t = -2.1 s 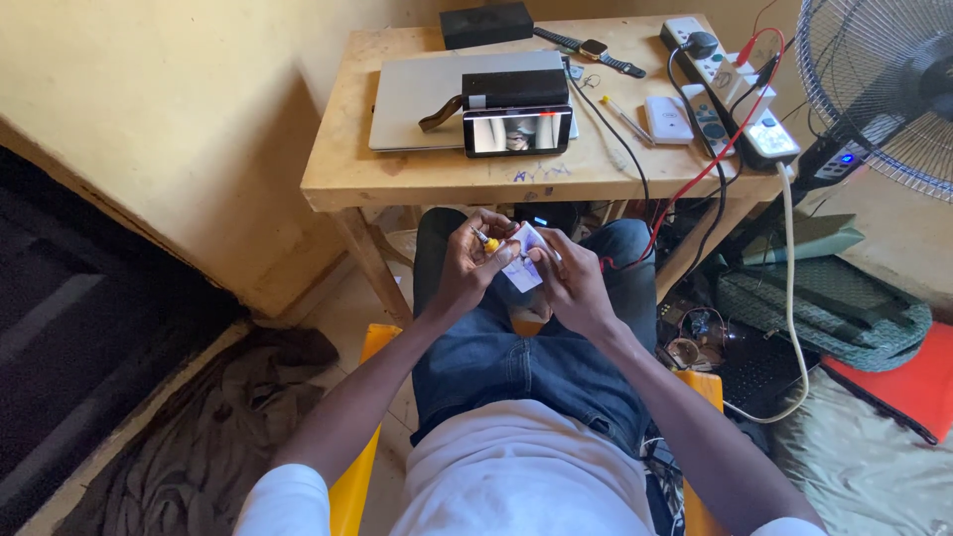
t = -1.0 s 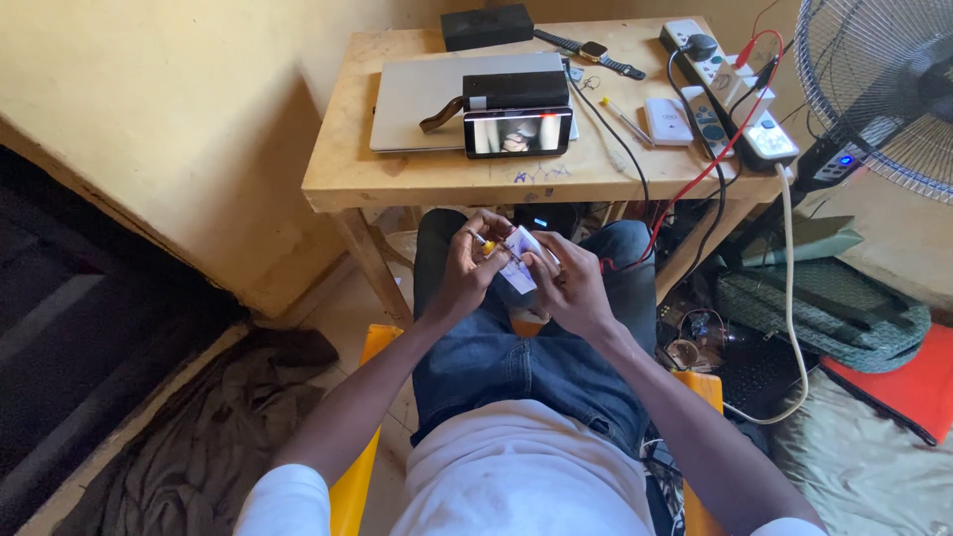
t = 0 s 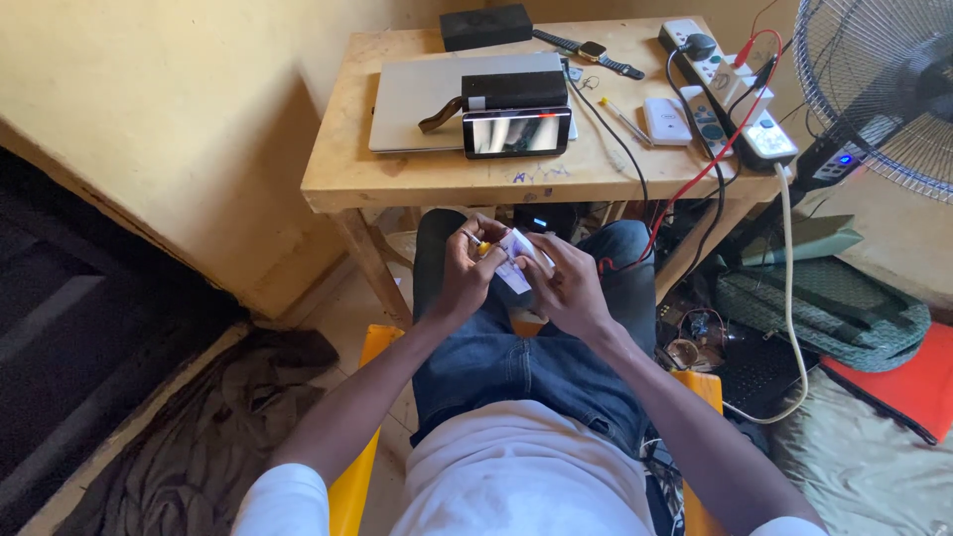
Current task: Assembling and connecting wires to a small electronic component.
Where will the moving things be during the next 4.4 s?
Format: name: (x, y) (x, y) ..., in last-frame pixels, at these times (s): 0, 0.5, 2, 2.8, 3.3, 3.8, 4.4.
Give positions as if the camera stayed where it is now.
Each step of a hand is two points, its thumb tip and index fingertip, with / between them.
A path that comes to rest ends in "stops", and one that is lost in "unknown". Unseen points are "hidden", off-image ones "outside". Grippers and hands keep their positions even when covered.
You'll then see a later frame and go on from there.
left hand: (504, 249)/(506, 237) (501, 249)/(506, 240) (504, 248)/(507, 239) (517, 247)/(516, 229) (525, 238)/(520, 229) (524, 240)/(520, 228) (529, 249)/(526, 229)
right hand: (523, 258)/(516, 241) (519, 262)/(512, 247) (521, 260)/(514, 246) (535, 250)/(528, 237) (533, 249)/(526, 237) (534, 251)/(525, 236) (543, 245)/(533, 230)

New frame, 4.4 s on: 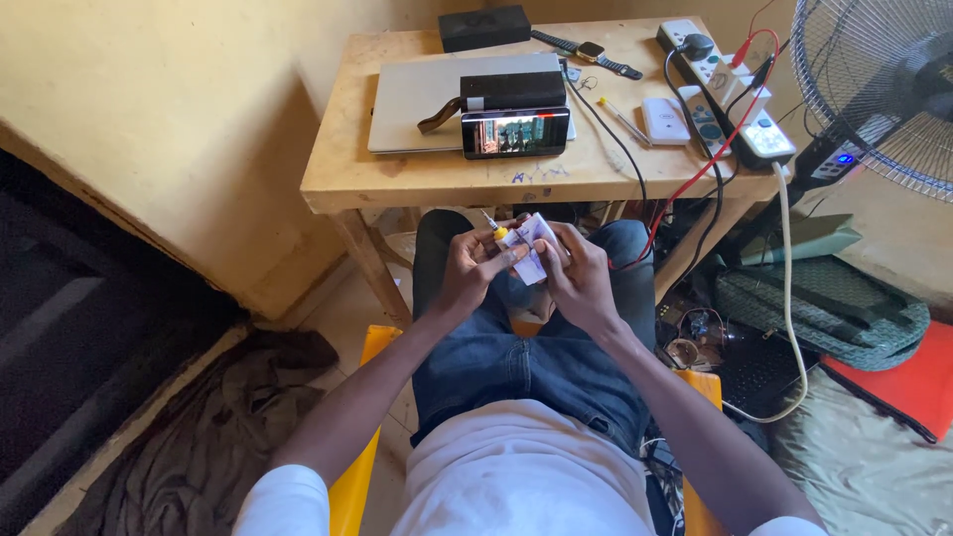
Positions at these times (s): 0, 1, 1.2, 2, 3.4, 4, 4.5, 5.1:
white plastic device with red battery and yellow tip: (527, 247) (502, 221) (492, 226) (479, 249) (475, 244) stops
left hand: (529, 249)/(526, 229) (484, 216)/(478, 206) (468, 206)/(486, 197) (462, 211)/(506, 219) (496, 248)/(496, 215) (496, 238)/(499, 219) (490, 232)/(492, 215) (501, 256)/(492, 218)
right hand: (543, 245)/(533, 230) (523, 261)/(522, 280) (509, 272)/(519, 297) (491, 296)/(505, 312) (498, 287)/(513, 317) (496, 288)/(509, 319) (496, 292)/(493, 303) (505, 297)/(495, 300)

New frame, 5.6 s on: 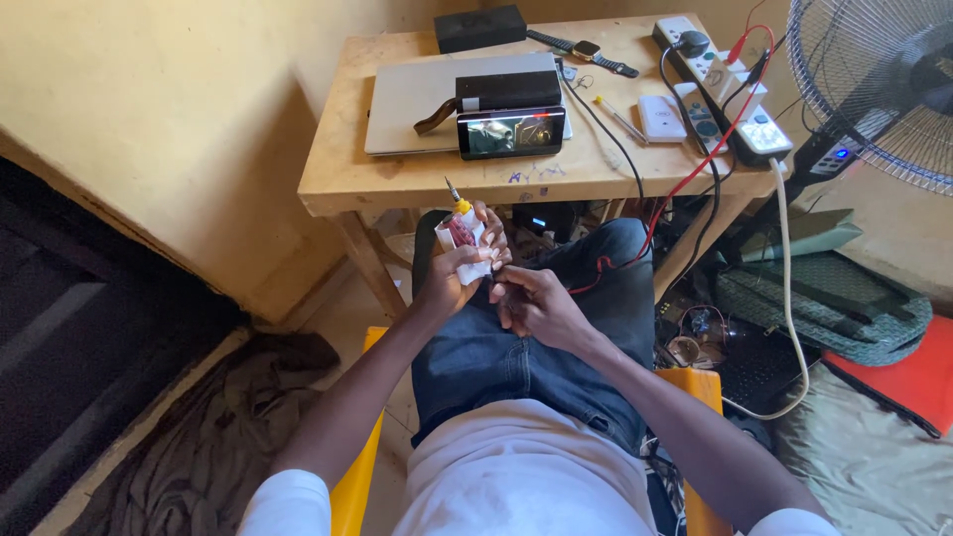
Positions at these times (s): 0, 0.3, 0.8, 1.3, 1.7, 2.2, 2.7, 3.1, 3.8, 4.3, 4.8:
right hand: (507, 300)/(491, 305) (504, 298)/(488, 302) (495, 290)/(490, 291) (503, 291)/(494, 297) (505, 297)/(493, 303) (496, 293)/(492, 299) stops

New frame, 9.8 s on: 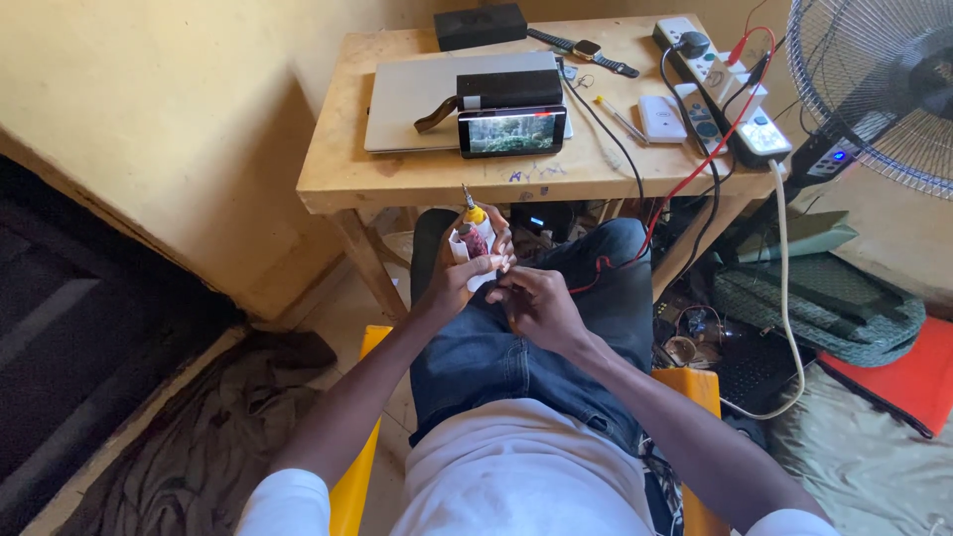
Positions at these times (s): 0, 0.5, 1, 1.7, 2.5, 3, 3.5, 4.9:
white plastic device with red battery and yellow tip: (474, 247) (473, 245) (473, 248) (471, 245) (464, 237) (456, 236) (459, 234) (487, 259)
clear screwdriver with yellow cap: (621, 121) (621, 121) (621, 121) (621, 121) (621, 121) (624, 114) (609, 154) (549, 302)
left hand: (507, 260)/(504, 224) (505, 257)/(501, 220) (505, 259)/(502, 224) (502, 256)/(497, 219) (496, 248)/(490, 210) (480, 246)/(475, 210) (480, 239)/(482, 209) (500, 251)/(522, 234)
right hand: (494, 291)/(497, 296) (489, 290)/(502, 291) (496, 291)/(498, 299) (491, 287)/(505, 294) (570, 207)/(568, 218) (636, 126)/(649, 120) (622, 164)/(612, 175) (527, 292)/(530, 289)

